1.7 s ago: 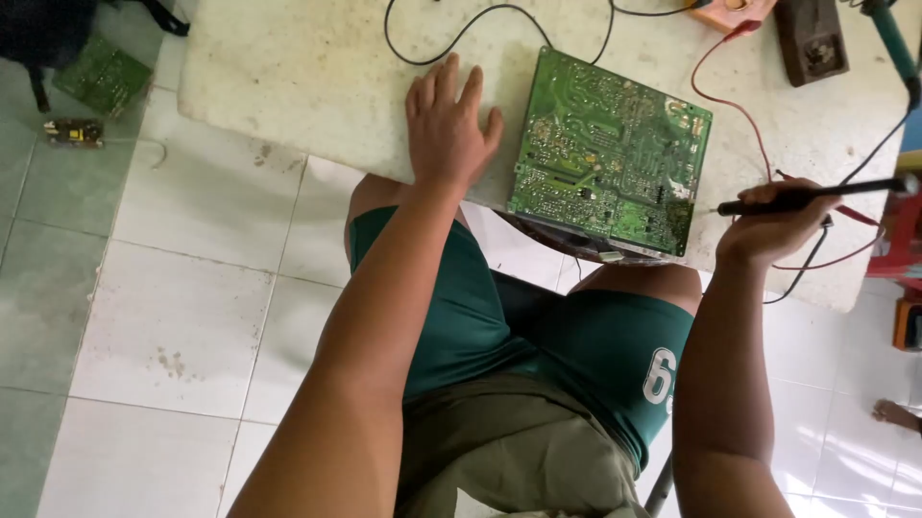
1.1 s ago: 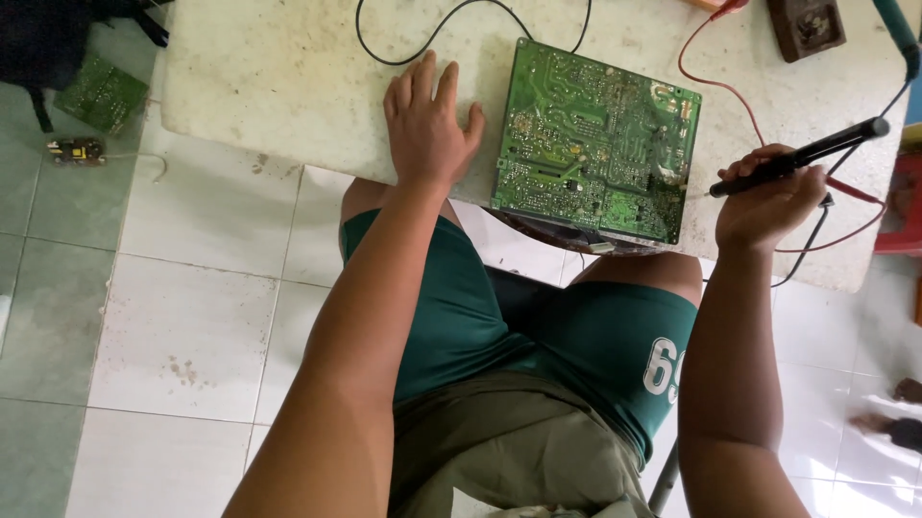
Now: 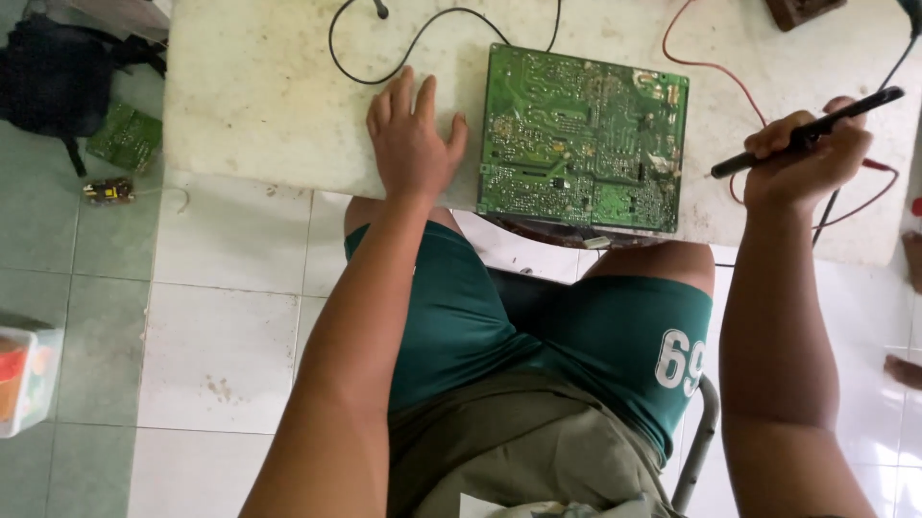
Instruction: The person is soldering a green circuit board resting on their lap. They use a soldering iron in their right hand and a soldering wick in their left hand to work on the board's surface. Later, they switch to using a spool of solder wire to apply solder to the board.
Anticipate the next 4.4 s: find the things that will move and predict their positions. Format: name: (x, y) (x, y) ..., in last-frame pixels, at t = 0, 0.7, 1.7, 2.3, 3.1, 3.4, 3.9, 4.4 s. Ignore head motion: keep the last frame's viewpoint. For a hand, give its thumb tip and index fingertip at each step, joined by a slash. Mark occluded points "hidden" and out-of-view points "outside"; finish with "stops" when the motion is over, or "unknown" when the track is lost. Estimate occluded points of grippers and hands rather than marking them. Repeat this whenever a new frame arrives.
black and silver desoldering pump: (807, 132) (694, 244) (385, 95) (388, 96) (397, 116) (395, 119) (388, 123) (411, 109)
left hand: (457, 113)/(432, 80) (688, 243)/(706, 174) (420, 75)/(429, 74) (428, 77)/(433, 78) (415, 99)/(439, 90) (411, 101)/(431, 71) (392, 113)/(403, 101) (412, 106)/(410, 95)
right hand: (838, 126)/(822, 117) (647, 301)/(660, 211) (548, 234)/(556, 239) (546, 335)/(566, 327) (815, 109)/(782, 90) outside unknown

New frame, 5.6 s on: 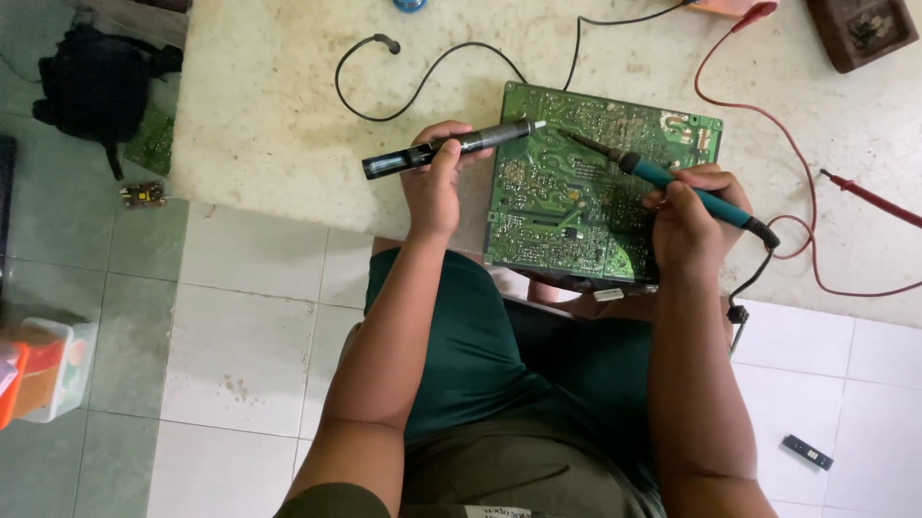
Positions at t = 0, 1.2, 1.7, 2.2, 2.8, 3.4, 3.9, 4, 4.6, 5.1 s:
black and silver desoldering pump: (449, 147) (452, 148) (387, 169) (407, 153) (362, 161) (422, 115) (421, 119) stops
teal-handled soldering iron: (655, 174) (652, 176) (658, 176) (662, 176) (633, 167) (623, 160) stops
left hand: (453, 141)/(462, 132) (451, 143)/(459, 136) (349, 177)/(415, 182) (418, 155)/(433, 164) (385, 144)/(387, 158) (418, 108)/(417, 105) (410, 115)/(419, 110) (415, 116)/(420, 110) (421, 117)/(423, 111) (422, 120)/(423, 114)
right hand: (672, 185)/(685, 186) (660, 184)/(673, 183) (673, 183)/(682, 186) (675, 183)/(684, 186) (649, 174)/(657, 169) (649, 172)/(654, 173) (648, 171)/(652, 170) stops

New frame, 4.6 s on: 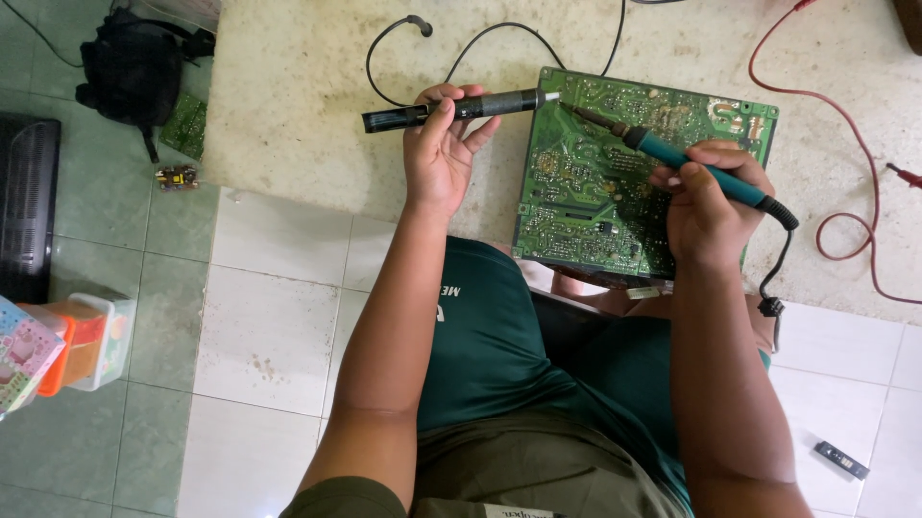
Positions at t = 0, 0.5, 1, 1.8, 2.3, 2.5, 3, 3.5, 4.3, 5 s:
black and silver desoldering pump: (455, 109) (454, 113) (448, 114) (443, 142) (410, 142) (395, 145) (390, 163) (402, 146) (418, 149) (432, 146)
teal-handled soldering iron: (667, 154) (666, 154) (668, 152) (670, 150) (677, 164) (677, 164) (652, 183) stops
left hand: (452, 105)/(455, 98) (453, 108)/(454, 101) (444, 107)/(448, 104) (448, 146)/(465, 165) (441, 138)/(436, 127) (425, 144)/(415, 131) (422, 165)/(421, 153) (407, 147)/(431, 137) (427, 149)/(447, 138) (441, 148)/(459, 138)
right hand: (688, 165)/(695, 165) (686, 163)/(692, 161) (693, 162)/(697, 161) (699, 164)/(704, 160) (709, 178)/(709, 165) (714, 186)/(705, 170) (665, 187)/(674, 185) stops

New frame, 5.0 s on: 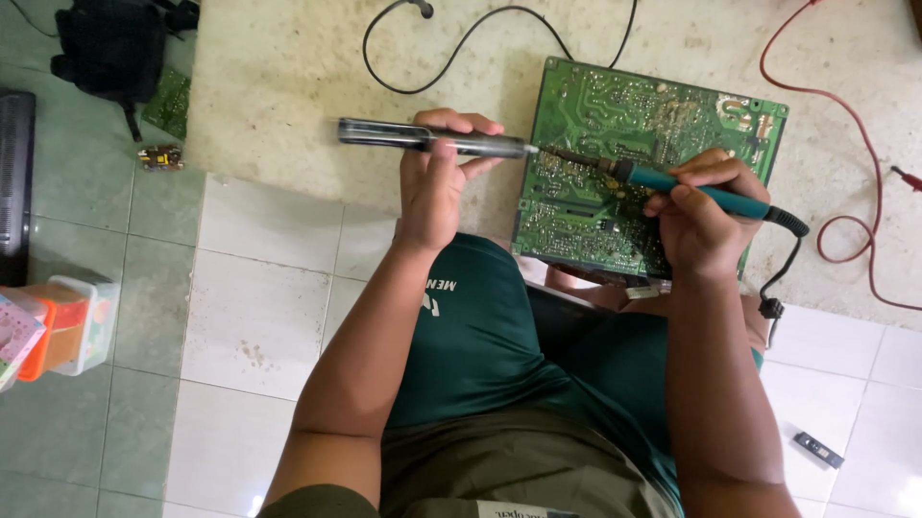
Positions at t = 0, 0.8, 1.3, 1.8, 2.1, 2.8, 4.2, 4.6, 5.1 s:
black and silver desoldering pump: (435, 140) (416, 156) (429, 156) (433, 165) (433, 162) (465, 134) (480, 133) (476, 125) (480, 125)
teal-handled soldering iron: (658, 180) (742, 204) (743, 201) (756, 203) (727, 188) (733, 183) (708, 174) stops
left hand: (445, 142)/(464, 132) (358, 166)/(447, 178) (384, 156)/(450, 173) (424, 155)/(448, 157) (457, 159)/(461, 163) (484, 149)/(477, 123) (469, 129)/(469, 122) (475, 123)/(475, 112) (487, 129)/(488, 116)
right hand: (677, 187)/(684, 186) (780, 223)/(787, 216) (777, 219)/(783, 214) (781, 221)/(787, 214) (740, 200)/(750, 193) (762, 192)/(767, 184) (733, 180)/(740, 182) stops

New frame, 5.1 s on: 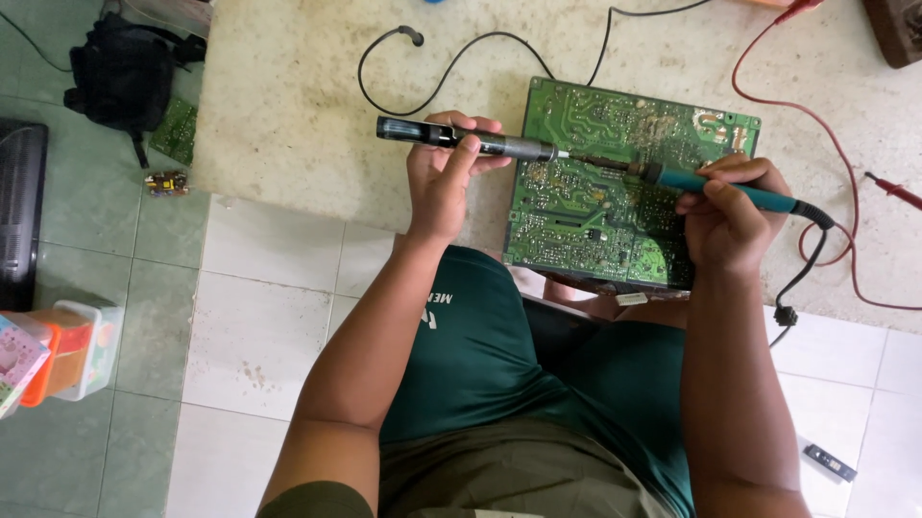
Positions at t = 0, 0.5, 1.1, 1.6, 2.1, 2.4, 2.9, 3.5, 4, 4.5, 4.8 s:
black and silver desoldering pump: (468, 140) (474, 142) (460, 140) (391, 151) (422, 163) (442, 165) (405, 147) (435, 151) (386, 139) (487, 149) (464, 124)
left hand: (475, 143)/(475, 132) (488, 147)/(489, 134) (472, 142)/(473, 127) (355, 152)/(413, 169) (420, 152)/(436, 140) (446, 169)/(443, 125) (419, 155)/(428, 132) (424, 136)/(425, 132) (304, 129)/(398, 145) (490, 147)/(486, 127) (487, 148)/(489, 144)

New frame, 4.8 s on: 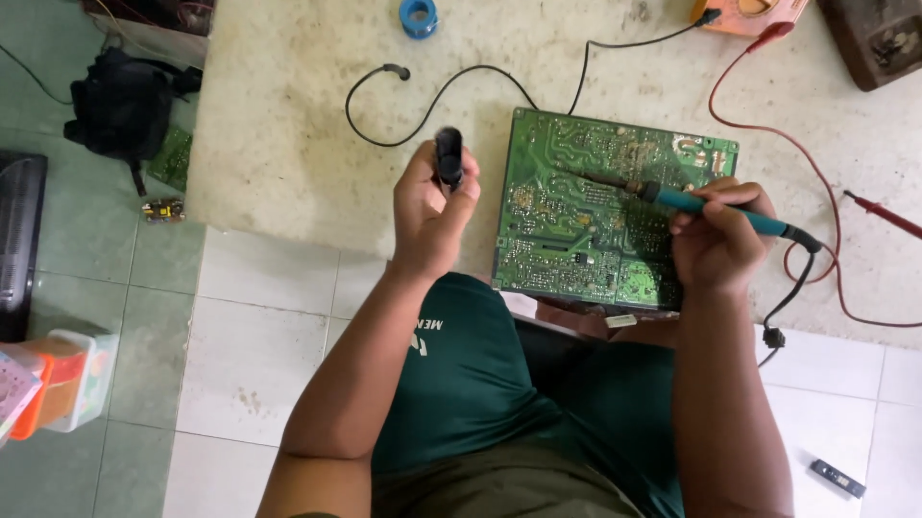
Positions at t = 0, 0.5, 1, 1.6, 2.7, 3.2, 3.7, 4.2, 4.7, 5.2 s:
black and silver desoldering pump: (448, 161) (386, 152) (453, 131) (459, 136) (458, 137) (460, 142) (387, 184) (418, 196) (394, 183) (387, 201)
teal-handled soldering iron: (678, 200) (678, 208) (673, 203) (667, 203) (666, 202) (665, 201) (666, 200) (665, 199) (671, 199) (690, 240)
left hand: (471, 183)/(473, 179) (399, 153)/(402, 146) (437, 123)/(442, 116) (450, 131)/(447, 117) (454, 135)/(448, 119) (463, 144)/(455, 127) (407, 187)/(407, 179) (405, 191)/(432, 202) (378, 170)/(392, 160) (411, 202)/(411, 189)
right hand: (709, 215)/(710, 212) (706, 216)/(711, 212) (695, 212)/(702, 210) (687, 210)/(695, 211) (688, 208)/(697, 209) (691, 207)/(700, 209) (694, 207)/(701, 208) (694, 207)/(700, 209) (700, 204)/(705, 204) (718, 251)/(725, 238)

